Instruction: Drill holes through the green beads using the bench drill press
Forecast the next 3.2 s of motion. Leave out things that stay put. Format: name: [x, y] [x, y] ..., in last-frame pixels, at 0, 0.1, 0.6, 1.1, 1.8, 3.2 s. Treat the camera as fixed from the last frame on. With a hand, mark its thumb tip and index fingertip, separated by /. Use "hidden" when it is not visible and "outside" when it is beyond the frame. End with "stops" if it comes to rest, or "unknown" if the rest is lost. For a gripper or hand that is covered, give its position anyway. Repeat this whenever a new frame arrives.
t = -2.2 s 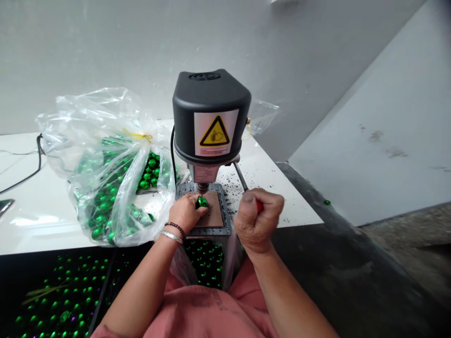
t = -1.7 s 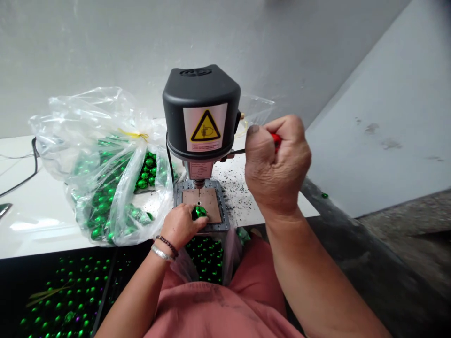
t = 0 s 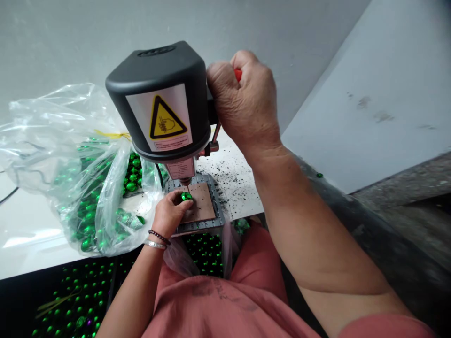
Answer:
drill press lever with red knob: [237, 75] [237, 76] [246, 88] [247, 183] [241, 196] hidden
clear plastic bag of green beads with yellow tie: [93, 177] [93, 177] [93, 177] [93, 177] [93, 177] [126, 180]
left hand: [191, 201]/[188, 194] [192, 201]/[189, 194] [196, 202]/[192, 194] [195, 203]/[192, 194] [195, 204]/[192, 192] [94, 133]/[60, 126]
right hand: [212, 58]/[233, 85] [213, 56]/[234, 85] [218, 74]/[238, 100] [228, 172]/[234, 174] [226, 183]/[230, 183] unknown

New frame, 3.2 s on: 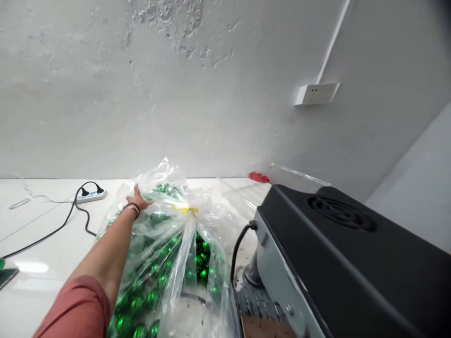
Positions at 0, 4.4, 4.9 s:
clear plastic bag of green beads with yellow tie: [166, 253] outside outside

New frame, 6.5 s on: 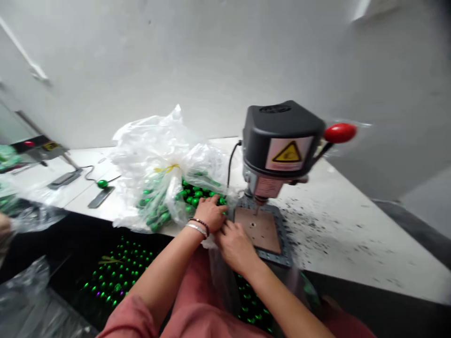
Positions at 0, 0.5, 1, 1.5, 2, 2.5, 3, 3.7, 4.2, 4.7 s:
shiny green bead: hidden hidden [225, 213] [219, 220] [238, 217] [247, 216] [255, 218] stops
left hand: [226, 216]/[228, 209] [216, 213]/[219, 213] [231, 217]/[229, 203] [217, 215]/[218, 215] [244, 218]/[238, 213] [253, 221]/[244, 210] [258, 224]/[257, 212] stops
right hand: [217, 237]/[210, 230] [233, 260]/[223, 253] [247, 251]/[242, 242] [256, 253]/[247, 249] [271, 272]/[261, 264] [287, 283]/[277, 275] [294, 286]/[283, 278] [323, 267]/[311, 259] [385, 96]/[355, 119] [345, 119]/[331, 140]

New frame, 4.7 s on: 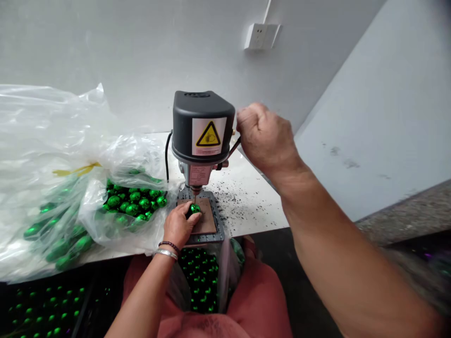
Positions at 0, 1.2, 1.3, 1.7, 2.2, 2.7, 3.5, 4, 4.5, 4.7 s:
drill press lever with red knob: [245, 126] [252, 194] [251, 195] [257, 186] [260, 140] [261, 142] [261, 147] [262, 150] [262, 159] [261, 172]
shiny green bead: hidden hidden hidden hidden hidden hidden [181, 209] [192, 208] [195, 208] [195, 209]
left hand: [197, 213]/[194, 203] [197, 213]/[193, 202] [198, 213]/[193, 202] [198, 214]/[194, 203] [201, 253]/[203, 234] [167, 206]/[166, 194] [187, 211]/[183, 205] [193, 214]/[191, 202] [198, 216]/[196, 202] [199, 216]/[197, 202]
right hand: [244, 108]/[238, 129] [240, 187]/[241, 187] [238, 188]/[241, 189] [241, 177]/[243, 177] [247, 130]/[247, 144] [248, 132]/[245, 143] [250, 137]/[250, 148] [251, 141]/[251, 151] [249, 151]/[249, 157] [247, 161]/[249, 168]

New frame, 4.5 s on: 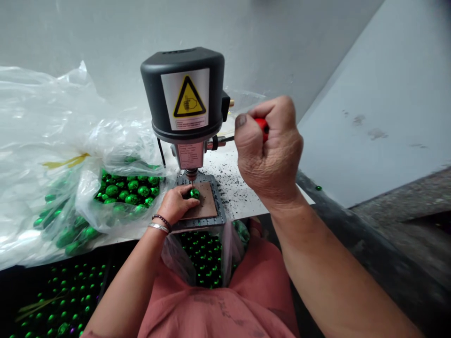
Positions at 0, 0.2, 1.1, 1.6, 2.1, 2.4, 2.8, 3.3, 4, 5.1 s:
drill press lever with red knob: [261, 129] [260, 145] [252, 175] [250, 179] [262, 106] [262, 110] [261, 116] [260, 124] [261, 125] [260, 146]
shiny green bead: [195, 193] [195, 194] [195, 194] [194, 194] [188, 206] hidden hidden hidden hidden hidden
shiny green bead: hidden hidden hidden hidden hidden hidden hidden [156, 202] [187, 191] [195, 193]
left hand: [198, 200]/[196, 187] [198, 200]/[196, 187] [198, 200]/[196, 187] [198, 201]/[197, 188] [190, 215]/[190, 200] [182, 209]/[180, 194] [150, 194]/[146, 186] [152, 199]/[155, 191] [193, 195]/[189, 187] [198, 197]/[195, 187]
right hand: [243, 119]/[245, 128] [241, 134]/[245, 142] [235, 168]/[238, 168] [236, 170]/[238, 170] [238, 95]/[247, 114] [242, 99]/[246, 117] [241, 106]/[242, 118] [238, 116]/[244, 125] [242, 116]/[243, 126] [241, 139]/[243, 147]

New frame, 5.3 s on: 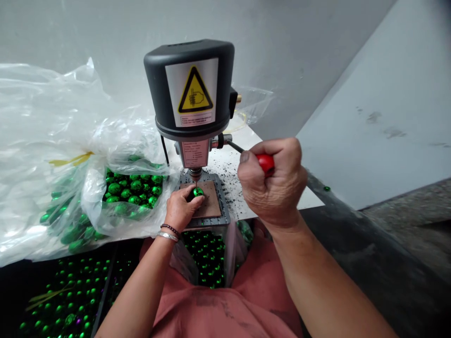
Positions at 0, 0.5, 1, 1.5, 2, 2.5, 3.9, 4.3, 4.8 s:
drill press lever with red knob: [265, 162] [260, 174] [265, 165] [272, 118] [273, 123] [273, 127] [271, 136] [266, 159] [260, 173]
shiny green bead: hidden hidden hidden hidden hidden [154, 198] [198, 193] stops
left hand: [202, 197]/[199, 187] [202, 197]/[198, 187] [202, 198]/[198, 188] [211, 248]/[210, 228] [162, 184]/[158, 173] [155, 185]/[160, 179] [201, 198]/[196, 187] [201, 199]/[197, 188] [202, 199]/[198, 191]
right hand: [246, 153]/[249, 160] [243, 168]/[245, 165] [246, 155]/[249, 157] [253, 105]/[253, 122] [252, 115]/[252, 124] [251, 118]/[253, 126] [251, 127]/[251, 132] [246, 148]/[253, 154] [243, 164]/[248, 166]

